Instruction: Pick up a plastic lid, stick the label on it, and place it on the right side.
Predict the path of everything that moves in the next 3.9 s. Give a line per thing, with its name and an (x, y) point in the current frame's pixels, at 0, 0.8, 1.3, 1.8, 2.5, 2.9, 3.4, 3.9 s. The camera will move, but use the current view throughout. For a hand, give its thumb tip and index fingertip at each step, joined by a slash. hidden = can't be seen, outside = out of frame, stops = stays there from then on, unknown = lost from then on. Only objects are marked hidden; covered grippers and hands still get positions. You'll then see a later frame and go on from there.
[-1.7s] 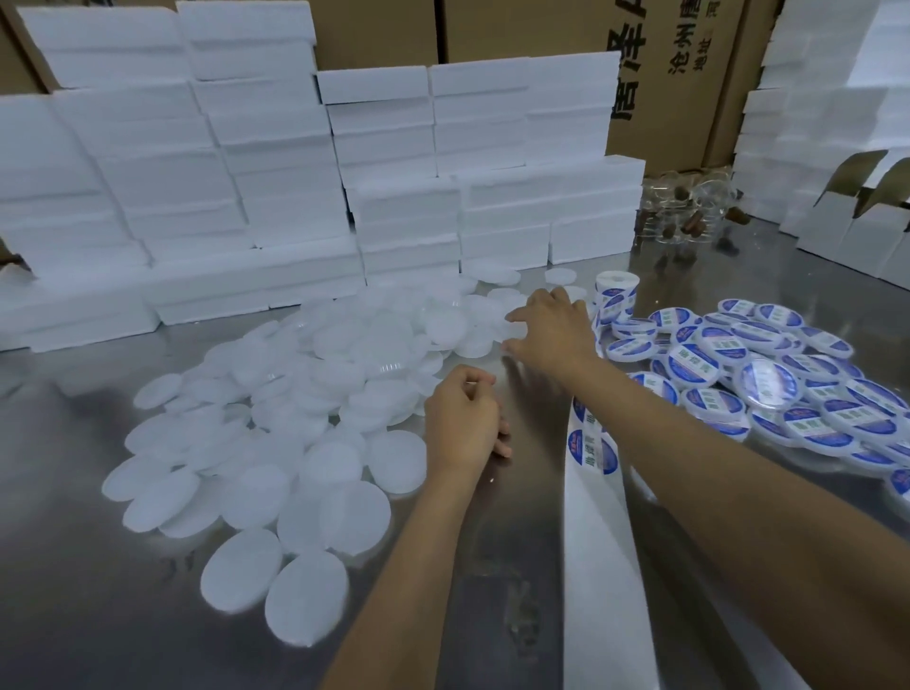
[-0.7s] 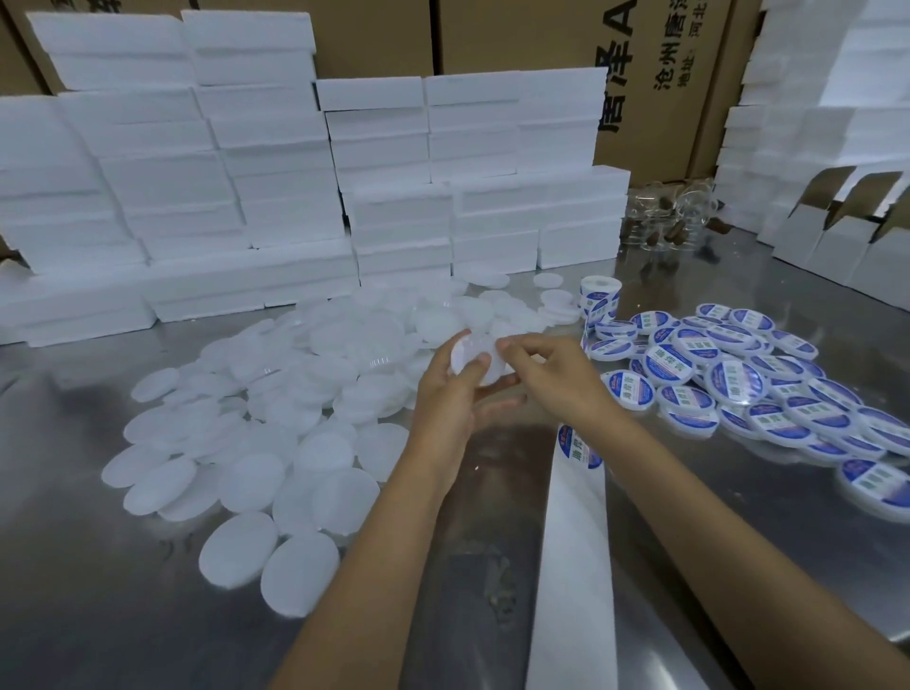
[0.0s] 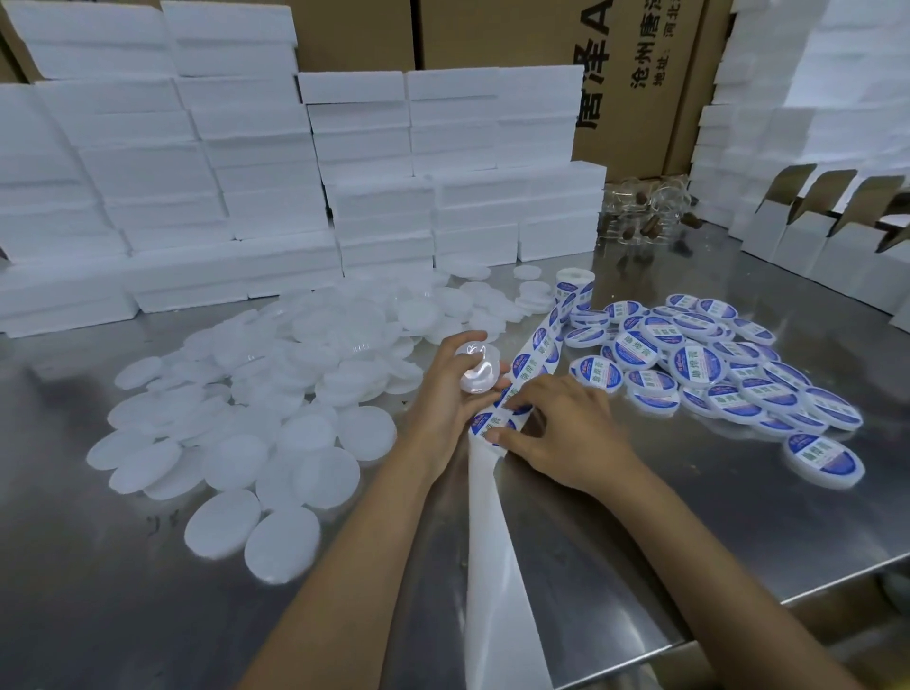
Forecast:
translucent round plastic lid: (478, 367) (478, 369) (465, 359) (480, 353) (485, 347) (488, 340) (496, 347) (486, 346)
long label backing strip: (485, 458) (496, 456) (547, 452) stops
round blue and white label: (492, 425) (486, 409) (476, 353) (483, 351) (486, 344) (489, 338) (496, 346) (487, 343)
left hand: (479, 355)/(490, 338) (470, 348)/(488, 339) (457, 339)/(484, 331) (467, 336)/(483, 322) (472, 330)/(489, 315) (470, 325)/(492, 310) (498, 338)/(509, 319) (474, 323)/(465, 338)
right hand: (488, 425)/(505, 406) (494, 410)/(486, 392) (475, 353)/(481, 337) (477, 356)/(487, 334) (476, 349)/(491, 325) (467, 342)/(512, 331) (523, 321)/(518, 359) (501, 329)/(514, 370)

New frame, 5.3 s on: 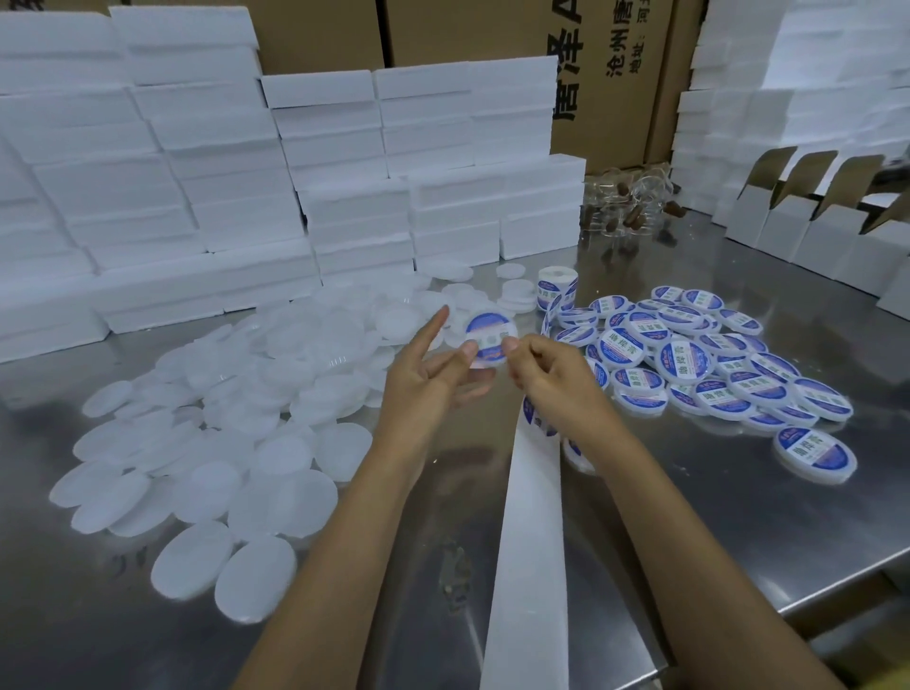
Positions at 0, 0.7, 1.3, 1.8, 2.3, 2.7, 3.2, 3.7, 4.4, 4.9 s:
translucent round plastic lid: hidden (465, 362) (460, 359) (452, 351) (425, 377) (423, 371) (434, 383) (431, 381) (439, 368) (443, 365)
long label backing strip: (536, 469) (536, 469) (536, 469) (536, 469) (510, 451) (436, 469) (451, 471) (505, 477) stops
round blue and white label: (537, 415) (537, 415) (537, 415) (537, 415) (537, 415) (465, 440) (458, 430) (471, 365) (441, 367) (445, 363)
left hand: (472, 343)/(453, 308) (460, 379)/(466, 358) (415, 384)/(422, 358) (431, 356)/(420, 345) (433, 384)/(434, 348) (438, 373)/(433, 343) (439, 363)/(446, 350) (413, 342)/(452, 358) (396, 328)/(454, 341) (419, 325)/(458, 337)
right hand: (506, 335)/(510, 376) (625, 326)/(612, 322) (450, 367)/(466, 343) (428, 364)/(443, 335) (529, 397)/(521, 379) (459, 435)/(471, 409) (452, 428)/(454, 409) (468, 367)/(474, 355) (432, 366)/(443, 347) (434, 362)/(450, 346)

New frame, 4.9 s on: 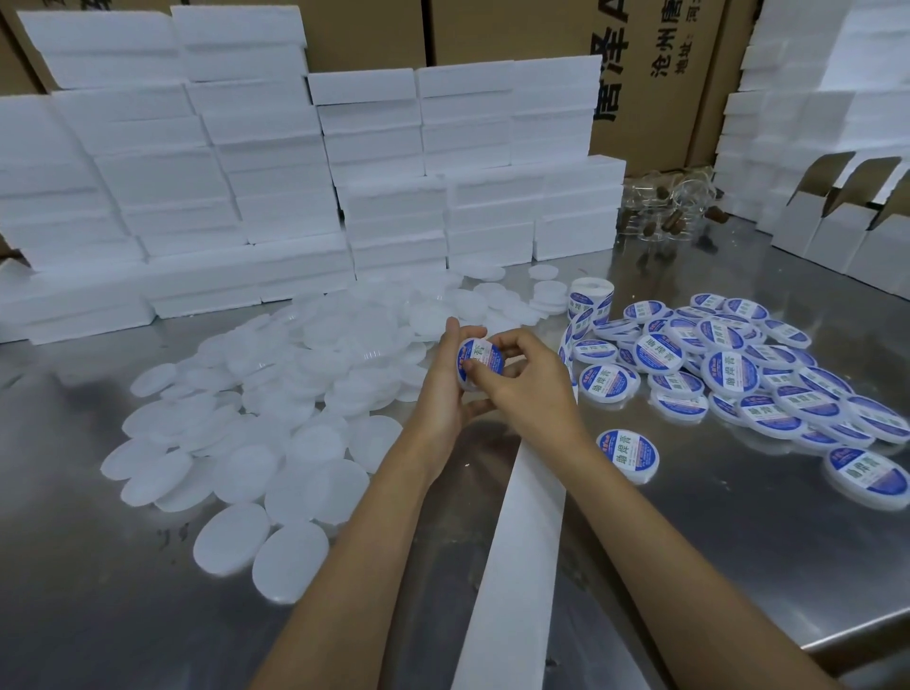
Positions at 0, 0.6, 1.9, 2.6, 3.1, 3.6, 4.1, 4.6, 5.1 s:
translucent round plastic lid: (479, 363) (479, 356) (487, 354) (490, 354) (484, 347) (545, 327) hidden hidden hidden
round blue and white label: (479, 361) (480, 355) (489, 354) (491, 352) (485, 347) (546, 327) hidden hidden hidden
left hand: (456, 322)/(493, 336) (440, 322)/(486, 335) (453, 319)/(498, 328) (477, 331)/(466, 339) (482, 337)/(477, 318) (507, 362)/(490, 316) (489, 368)/(488, 342) (467, 382)/(480, 363) (360, 349)/(387, 327)
right hand: (469, 359)/(486, 345) (460, 354)/(514, 348) (509, 337)/(505, 341) (506, 343)/(503, 330) (498, 354)/(499, 314) (548, 328)/(557, 296) (705, 337)/(749, 317) (636, 325)/(644, 297) (440, 350)/(423, 339)

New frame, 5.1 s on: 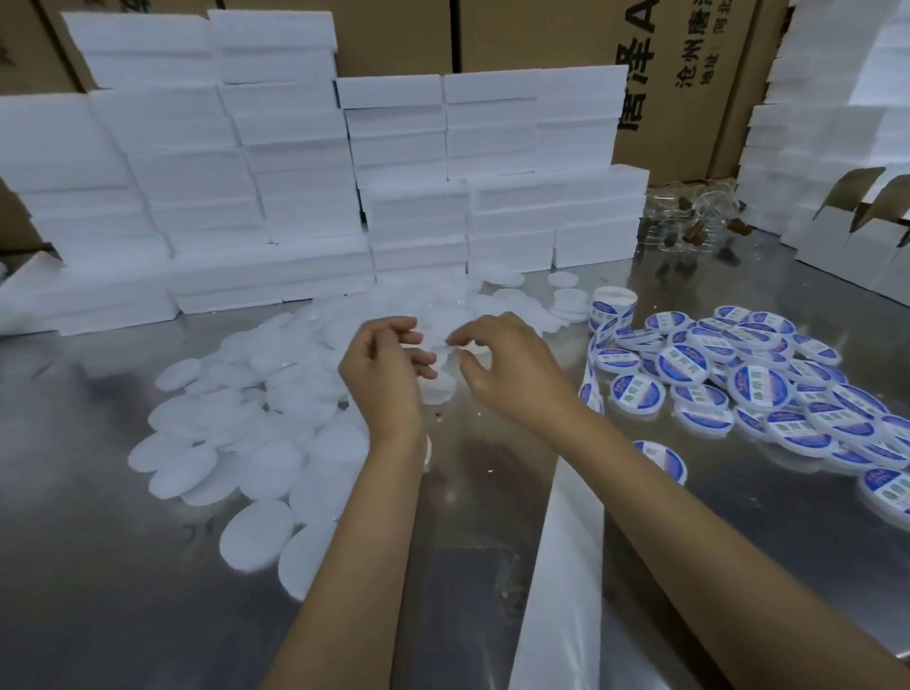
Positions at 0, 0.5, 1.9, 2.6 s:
translucent round plastic lid: (466, 361) (411, 341) (496, 379) (505, 384)
long label backing strip: (576, 491) (576, 491) (527, 472) (515, 466)
left hand: (386, 351)/(414, 329) (331, 363)/(351, 338) (508, 383)/(515, 347) (515, 387)/(529, 354)
right hand: (466, 354)/(449, 342) (428, 335)/(427, 334) (530, 434)/(537, 407) (531, 427)/(537, 414)

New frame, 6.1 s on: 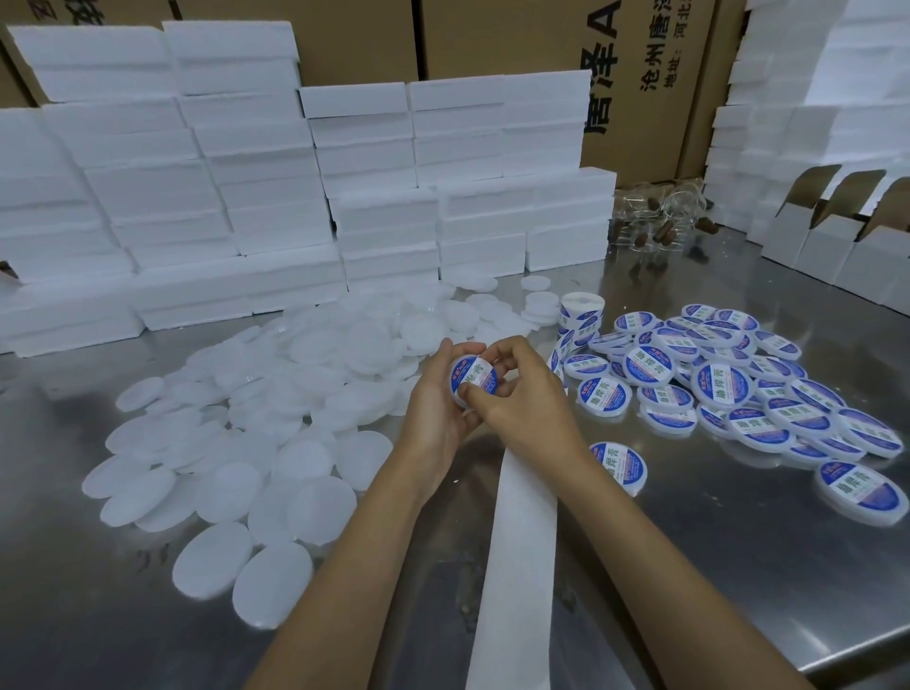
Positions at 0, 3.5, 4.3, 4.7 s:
translucent round plastic lid: (472, 378) (507, 348) hidden hidden
round blue and white label: (472, 377) (507, 348) hidden hidden
right hand: (460, 386)/(484, 356) (516, 359)/(522, 328) (666, 345)/(674, 314) (482, 380)/(468, 370)

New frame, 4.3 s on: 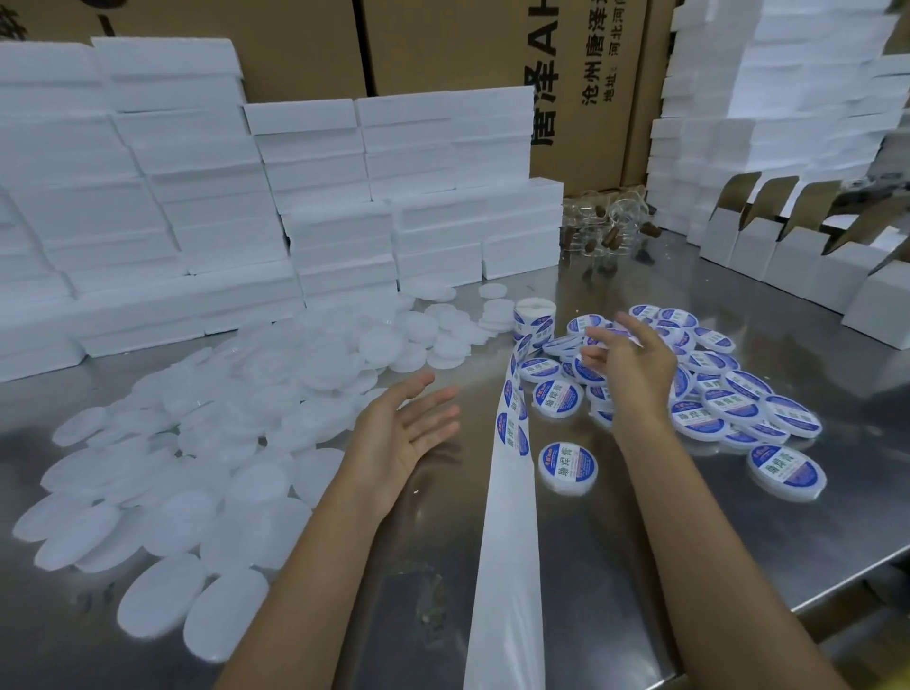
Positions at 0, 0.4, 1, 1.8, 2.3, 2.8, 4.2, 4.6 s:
translucent round plastic lid: hidden hidden (406, 363) (403, 389) (410, 398) (412, 407) (411, 391) (420, 387)
long label backing strip: (512, 472) (512, 472) (512, 472) (513, 463) (423, 473) (413, 493) (469, 495) (469, 495)
round blue and white label: (512, 434) (512, 434) (512, 434) (512, 434) (449, 446) (431, 462) (409, 389) (419, 387)
left hand: (424, 384)/(437, 377) (333, 399)/(353, 375) (345, 377)/(350, 355) (417, 383)/(420, 361) (429, 402)/(427, 374) (421, 390)/(431, 378) (377, 362)/(421, 364) (396, 352)/(430, 360)
right hand: (611, 345)/(618, 316) (439, 390)/(425, 381) (423, 359)/(418, 368) (520, 397)/(506, 392) (451, 441)/(458, 420) (433, 458)/(433, 441) (411, 396)/(415, 374) (417, 392)/(424, 370)

